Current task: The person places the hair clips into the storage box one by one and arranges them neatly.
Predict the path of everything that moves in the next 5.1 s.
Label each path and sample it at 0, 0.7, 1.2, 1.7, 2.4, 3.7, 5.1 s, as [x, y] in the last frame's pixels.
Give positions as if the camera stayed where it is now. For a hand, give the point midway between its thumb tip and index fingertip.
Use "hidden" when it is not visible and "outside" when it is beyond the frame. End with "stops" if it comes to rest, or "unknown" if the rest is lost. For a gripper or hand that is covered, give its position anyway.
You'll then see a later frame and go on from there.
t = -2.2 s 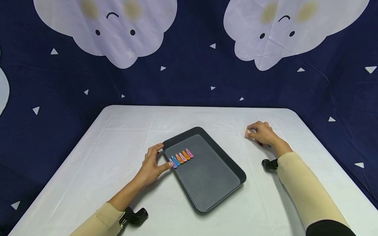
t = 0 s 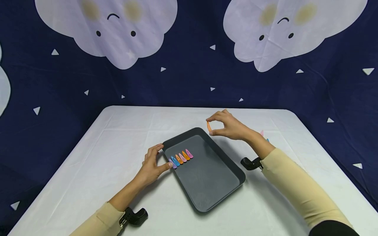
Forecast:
orange hair clip: [209, 127] [194, 141] [193, 148] [192, 151] stops
right hand: [209, 128] [194, 142] [192, 149] [191, 152] [191, 153] [195, 142] [248, 130]

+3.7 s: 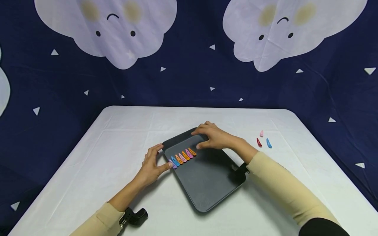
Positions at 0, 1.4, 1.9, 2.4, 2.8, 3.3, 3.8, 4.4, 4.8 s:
red hair clip: [259, 143] [259, 143] [259, 143] [259, 143] [259, 141] [259, 141] [258, 141] [257, 136] [246, 130]
right hand: [195, 142] [248, 130] [257, 135] [260, 140] [260, 142] [259, 143] [260, 142] [257, 137] [247, 131]

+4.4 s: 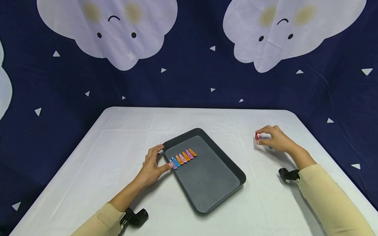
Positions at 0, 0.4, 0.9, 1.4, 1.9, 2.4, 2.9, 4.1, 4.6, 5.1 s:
red hair clip: [257, 137] [247, 131] [230, 128] [213, 130] [201, 138] [198, 145] [196, 148] stops
right hand: [257, 137] [248, 132] [231, 129] [212, 132] [201, 139] [197, 146] [196, 149] [194, 151] [195, 151] [201, 141]

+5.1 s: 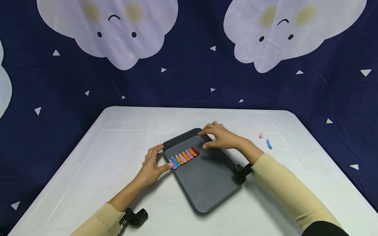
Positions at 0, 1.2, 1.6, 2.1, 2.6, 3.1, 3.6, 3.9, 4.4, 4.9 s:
blue hair clip: [269, 144] [269, 144] [269, 144] [269, 144] [269, 143] [269, 143] [269, 143] [268, 142] [261, 134] [246, 132]
right hand: [201, 141] [251, 130] [261, 134] [267, 140] [268, 143] [268, 144] [268, 144] [268, 143] [261, 134] [246, 133]

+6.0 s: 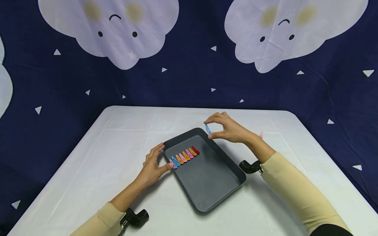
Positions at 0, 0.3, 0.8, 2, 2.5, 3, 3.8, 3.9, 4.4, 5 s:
blue hair clip: [208, 129] [201, 131] [199, 138] [199, 148] stops
right hand: [207, 131] [200, 132] [198, 139] [197, 148] [197, 149] [197, 150] [197, 141] [198, 138] [210, 126] [241, 121]

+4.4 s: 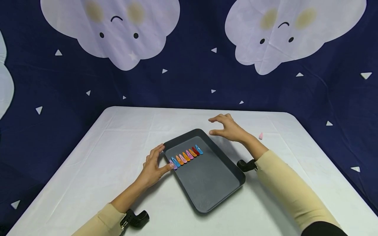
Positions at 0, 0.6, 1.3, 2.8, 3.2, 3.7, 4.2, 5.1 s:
light pink hair clip: [261, 136] [261, 136] [261, 136] [261, 135] [262, 135] [261, 135] [255, 132] [228, 125]
right hand: [210, 127] [241, 122] [256, 125] [261, 135] [261, 135] [261, 135] [255, 131] [228, 125]

